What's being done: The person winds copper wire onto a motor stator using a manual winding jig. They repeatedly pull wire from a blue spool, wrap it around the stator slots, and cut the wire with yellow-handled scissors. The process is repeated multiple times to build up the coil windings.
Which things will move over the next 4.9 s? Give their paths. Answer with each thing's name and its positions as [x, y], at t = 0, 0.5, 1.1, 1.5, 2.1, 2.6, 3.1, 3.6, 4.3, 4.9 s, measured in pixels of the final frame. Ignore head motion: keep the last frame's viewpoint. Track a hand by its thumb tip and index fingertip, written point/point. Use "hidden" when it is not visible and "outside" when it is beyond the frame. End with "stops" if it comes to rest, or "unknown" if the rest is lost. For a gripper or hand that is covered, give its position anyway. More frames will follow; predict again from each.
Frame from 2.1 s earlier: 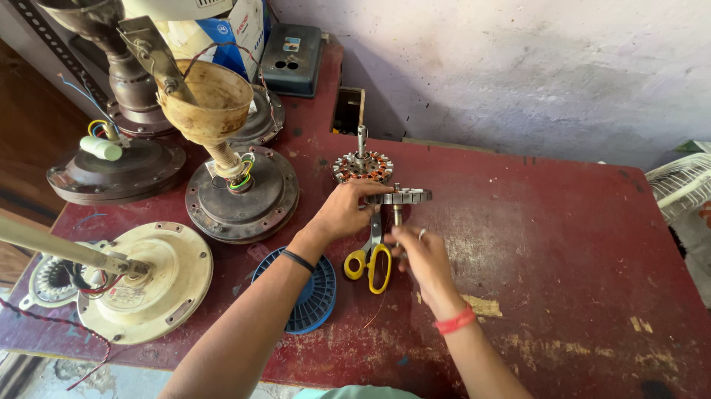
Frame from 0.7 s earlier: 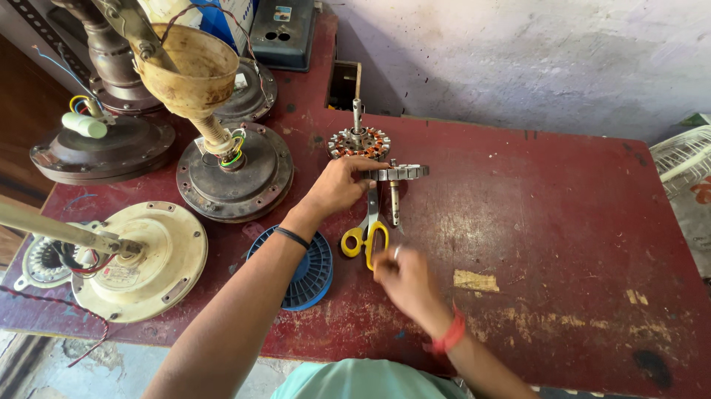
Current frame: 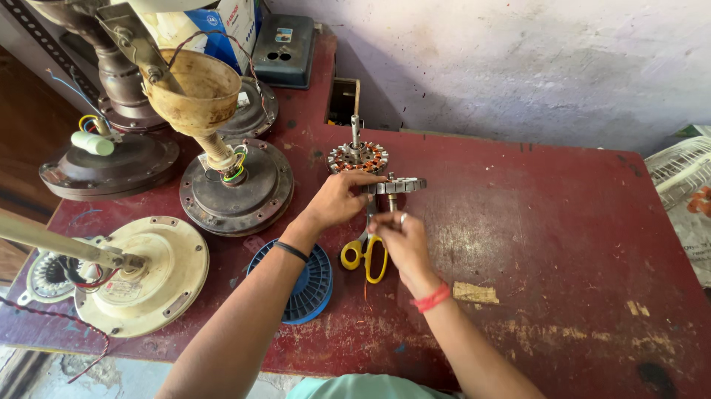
thin copper wire strand: [367, 249] [361, 277] [368, 234] [367, 193] [366, 271] [380, 233] [371, 235] [370, 270] [362, 264] [365, 293]
left hand: [367, 199]/[382, 176] [368, 194]/[377, 175] [360, 190]/[370, 181] [359, 185]/[366, 181] [368, 199]/[365, 204] [369, 243]/[371, 249] [354, 261]/[360, 266] [373, 222]/[383, 229] [369, 254]/[369, 267] [375, 211]/[381, 223]
right hand: [375, 227]/[371, 222] [366, 294]/[367, 286] [373, 214]/[370, 212] [371, 188]/[364, 191] [371, 278]/[363, 277] [399, 224]/[394, 221] [384, 207]/[380, 207] [370, 280]/[367, 283] [385, 211]/[378, 208] [367, 328]/[366, 331]

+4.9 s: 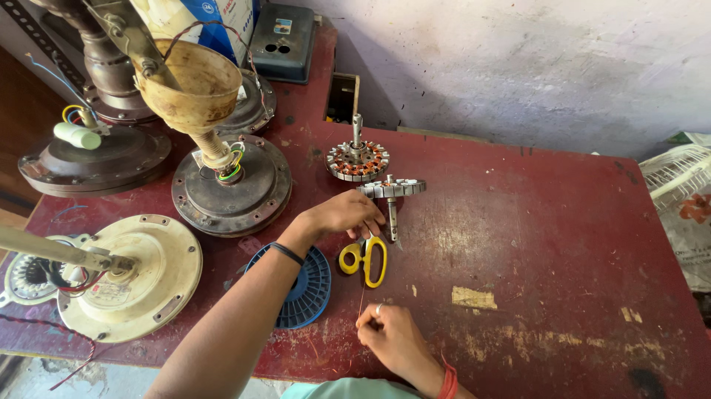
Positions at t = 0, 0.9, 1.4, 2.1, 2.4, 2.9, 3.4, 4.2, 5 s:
thin copper wire strand: [362, 294] [367, 272] [376, 272] [405, 223] [397, 218] [377, 238] [373, 235] [367, 253] [369, 237]
left hand: [374, 211]/[379, 224] [382, 183]/[389, 192] [394, 223]/[405, 225] [396, 217]/[407, 222] [396, 226]/[400, 230] [381, 217]/[375, 224] [364, 253]/[367, 256] [367, 235]/[376, 224] [358, 262]/[360, 265]
right hand: [364, 330]/[363, 332] [355, 325]/[355, 333] [359, 326]/[358, 323] [419, 238]/[417, 233] [403, 204]/[399, 203] [377, 253]/[374, 249] [389, 212]/[383, 213] [370, 269]/[364, 268] [378, 214]/[376, 205]

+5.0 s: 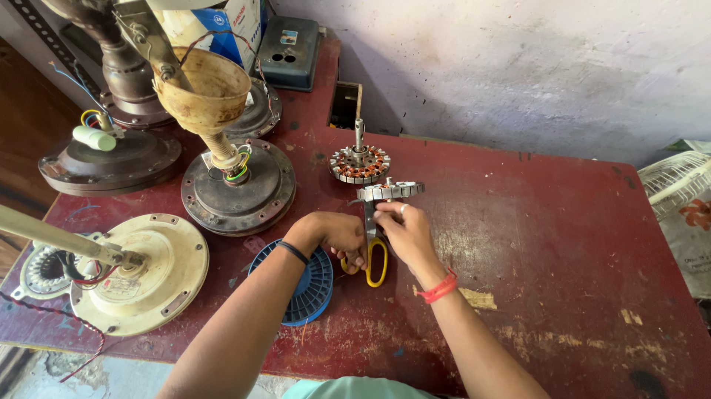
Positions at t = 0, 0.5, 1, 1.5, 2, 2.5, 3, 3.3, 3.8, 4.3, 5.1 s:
thin copper wire strand: [370, 238] [369, 262] [384, 257] [389, 254] [388, 257] [368, 238] [382, 231] [379, 261] [380, 241] [372, 244] [358, 295]
left hand: [360, 263]/[362, 267] [365, 260]/[366, 257] [370, 250]/[372, 249] [370, 245]/[365, 248] [371, 246]/[366, 248] [367, 265]/[367, 267] [359, 239]/[377, 241] [370, 215]/[378, 224] [367, 241]/[373, 248] [364, 257]/[361, 260] [323, 287]/[326, 241]
right hand: [379, 216]/[377, 208] [376, 271]/[373, 266] [399, 268]/[401, 257] [413, 266]/[422, 246] [407, 272]/[417, 256] [370, 219]/[368, 214] [385, 206]/[382, 201] [377, 265]/[369, 260] [388, 241]/[385, 234] [386, 250]/[381, 240] [386, 304]/[384, 289]

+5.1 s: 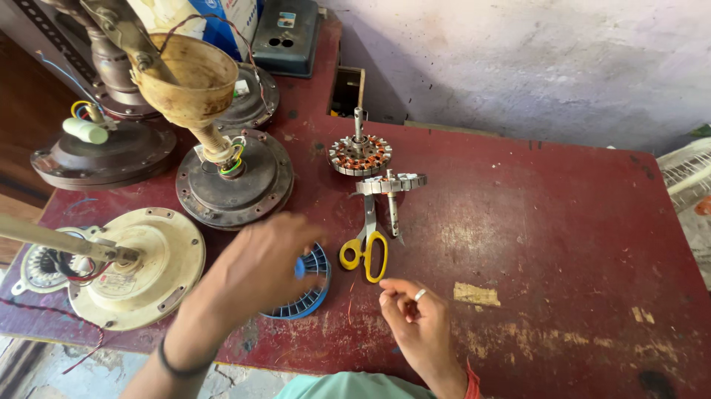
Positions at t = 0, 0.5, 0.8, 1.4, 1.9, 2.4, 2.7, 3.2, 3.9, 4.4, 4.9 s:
blue spool of copper wire: [291, 277] [309, 281] [338, 251] [338, 215] [355, 235] [358, 243] [359, 243] [359, 246] [355, 245] [355, 243] [313, 206]
thin copper wire strand: [355, 290] hidden hidden hidden hidden hidden hidden hidden hidden hidden [322, 275]
left hand: [318, 284]/[321, 236] [303, 286]/[282, 213] [320, 249]/[294, 195] [315, 215]/[292, 179] [334, 231]/[314, 196] [343, 239]/[322, 200] [344, 241]/[322, 201] [345, 240]/[323, 205] [336, 236]/[318, 208] [329, 234]/[317, 209] [328, 216]/[285, 173]
right hand: [385, 300]/[383, 285] [350, 298]/[350, 264] [410, 251]/[379, 209] [359, 264]/[313, 284] [338, 280]/[332, 263] [326, 289]/[315, 291] [328, 289]/[320, 279] [325, 295]/[319, 262] [324, 295]/[316, 274] [320, 296]/[317, 273] [331, 292]/[319, 293]

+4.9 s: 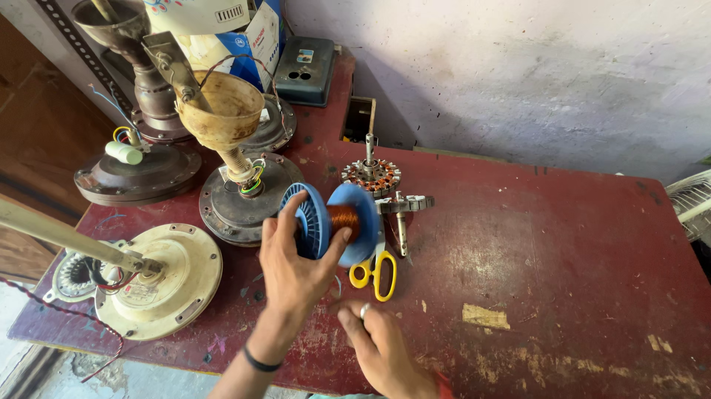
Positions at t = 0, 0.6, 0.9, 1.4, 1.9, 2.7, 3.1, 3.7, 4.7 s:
blue spool of copper wire: [331, 223] [321, 280] [298, 229] [288, 276] [293, 286] stops
thin copper wire strand: [338, 290] [337, 283] [336, 279] [339, 283] [337, 285] [400, 226] [402, 228] [397, 259] [389, 250]
left hand: [346, 233]/[307, 191] [335, 274]/[318, 231] [294, 239]/[254, 203] [331, 303]/[309, 246] [391, 235]/[371, 245] [390, 213]/[397, 221] [404, 226]/[417, 225] [383, 260]/[397, 266] [383, 240]/[383, 246]
right hand: [346, 308]/[334, 309] [381, 262]/[366, 262] [334, 305]/[326, 298] [358, 281]/[346, 264] [414, 234]/[433, 218] [414, 239]/[414, 237] [415, 239]/[415, 236] [410, 241]/[410, 235] [396, 270]/[390, 268]

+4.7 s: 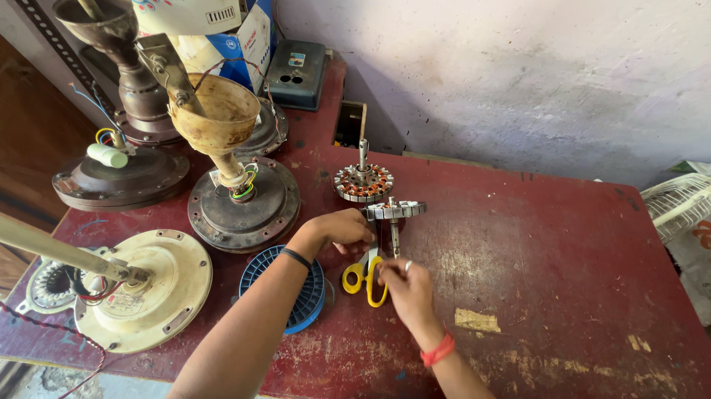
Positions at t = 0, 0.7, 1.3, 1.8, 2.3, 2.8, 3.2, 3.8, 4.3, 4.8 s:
thin copper wire strand: [378, 253] [380, 252] [376, 262] [369, 280] [374, 239] [370, 247] [372, 243] [370, 227] [372, 213] [370, 261]
left hand: [372, 242]/[372, 248] [372, 266]/[372, 277] [379, 259]/[371, 266] [379, 237]/[377, 251] [375, 228]/[376, 237] [372, 239]/[373, 249] [372, 234]/[372, 244] [363, 216]/[369, 227] [362, 211]/[379, 211] [357, 266]/[368, 275]
right hand: [384, 272]/[379, 271] [398, 245]/[392, 243] [385, 265]/[381, 266] [374, 301]/[370, 295] [386, 260]/[393, 249] [391, 249]/[399, 233] [386, 249]/[396, 237] [385, 248]/[394, 237] [385, 249]/[393, 238] [400, 246]/[404, 234]

